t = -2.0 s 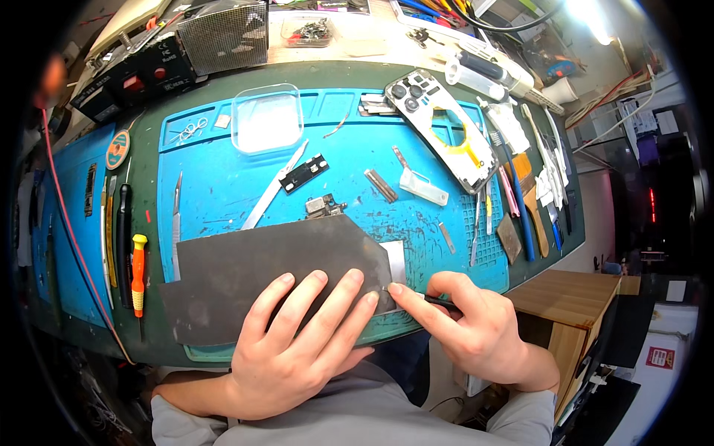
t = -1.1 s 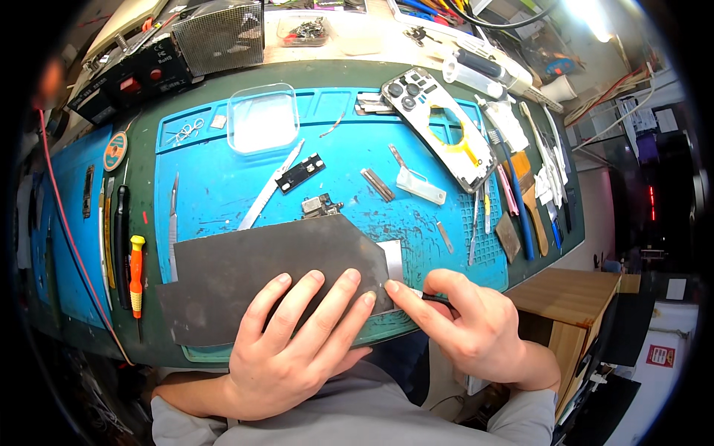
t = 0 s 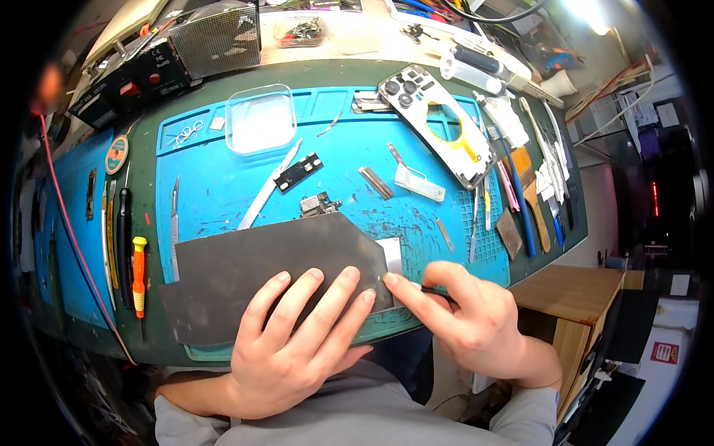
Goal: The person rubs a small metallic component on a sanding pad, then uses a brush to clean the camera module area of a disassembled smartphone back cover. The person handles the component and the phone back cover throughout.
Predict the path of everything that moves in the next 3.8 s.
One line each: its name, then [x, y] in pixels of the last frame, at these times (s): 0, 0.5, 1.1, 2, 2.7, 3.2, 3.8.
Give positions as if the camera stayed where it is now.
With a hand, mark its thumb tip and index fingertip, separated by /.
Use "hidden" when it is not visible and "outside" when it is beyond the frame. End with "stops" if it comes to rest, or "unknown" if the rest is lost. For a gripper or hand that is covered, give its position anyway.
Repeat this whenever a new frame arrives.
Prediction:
small craft knife with black handle: [426, 290] [426, 289] [430, 295] [431, 304] [429, 306] [428, 304] [433, 317]
right hand: [426, 305]/[395, 276] [427, 307]/[398, 280] [429, 308]/[401, 281] [432, 320]/[401, 295] [429, 320]/[399, 295] [430, 322]/[401, 300] [431, 328]/[405, 306]

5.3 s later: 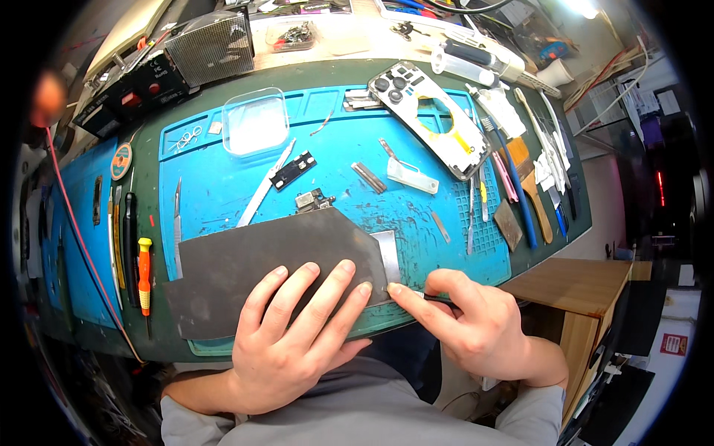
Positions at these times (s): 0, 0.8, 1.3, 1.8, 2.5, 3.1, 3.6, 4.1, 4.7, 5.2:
small craft knife with black handle: [428, 298] [428, 308] [432, 309] [429, 306] [429, 301] [427, 300] [428, 306] [433, 284] [444, 283] [449, 285]
right hand: [432, 317]/[401, 292] [430, 320]/[399, 298] [431, 319]/[402, 294] [430, 318]/[401, 293] [430, 316]/[400, 291] [430, 315]/[402, 289] [429, 316]/[400, 292] [441, 291]/[419, 266] [453, 301]/[426, 268] [452, 304]/[426, 270]

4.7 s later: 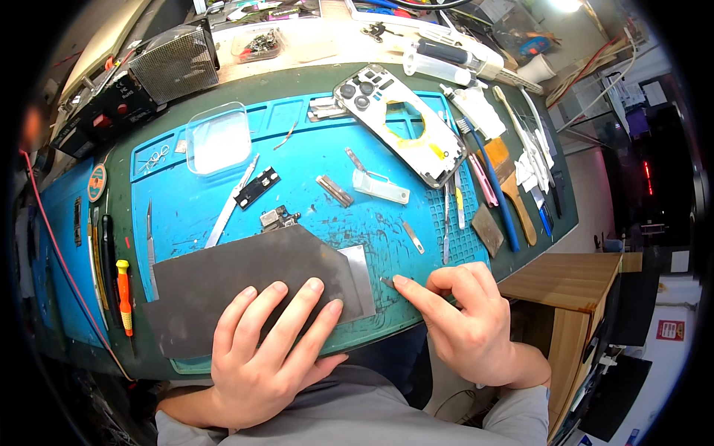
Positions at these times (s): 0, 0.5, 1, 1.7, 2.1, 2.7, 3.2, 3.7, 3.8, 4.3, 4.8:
small craft knife with black handle: [422, 292] [427, 293] [426, 312] [382, 382] [389, 392] [407, 389] [402, 384] [395, 374] [395, 354] [401, 303] [394, 311]
left hand: [338, 355]/[325, 309] [338, 355]/[325, 311] [342, 355]/[327, 304] [379, 388]/[372, 380] [364, 393]/[372, 395] [396, 392]/[399, 376] [391, 384]/[391, 373] [375, 373]/[378, 367] [355, 369]/[356, 361] [340, 349]/[323, 299] [346, 355]/[323, 307]
right hand: [433, 310]/[402, 278] [432, 312]/[402, 280] [414, 318]/[409, 295] [372, 400]/[377, 379] [376, 404]/[387, 387] [398, 410]/[401, 377] [396, 406]/[394, 371] [389, 394]/[388, 361] [388, 375]/[390, 339] [404, 316]/[369, 296] [404, 331]/[368, 302]

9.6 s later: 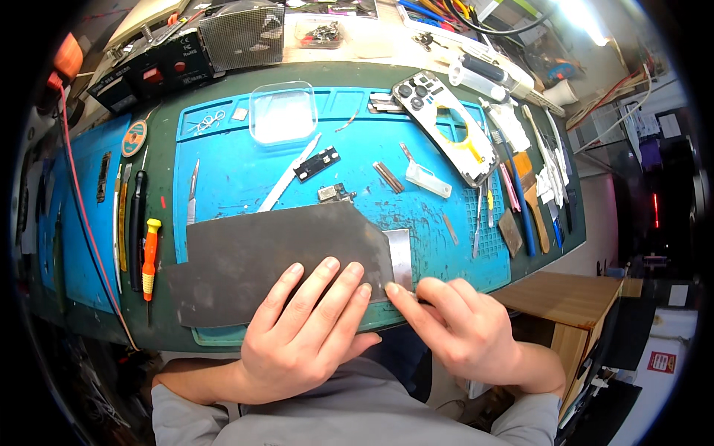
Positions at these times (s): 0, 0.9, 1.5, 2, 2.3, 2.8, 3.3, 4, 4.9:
small craft knife with black handle: [419, 301] [420, 296] [417, 290] [419, 293] [421, 296] [419, 291] [416, 285] [417, 287] [419, 299]

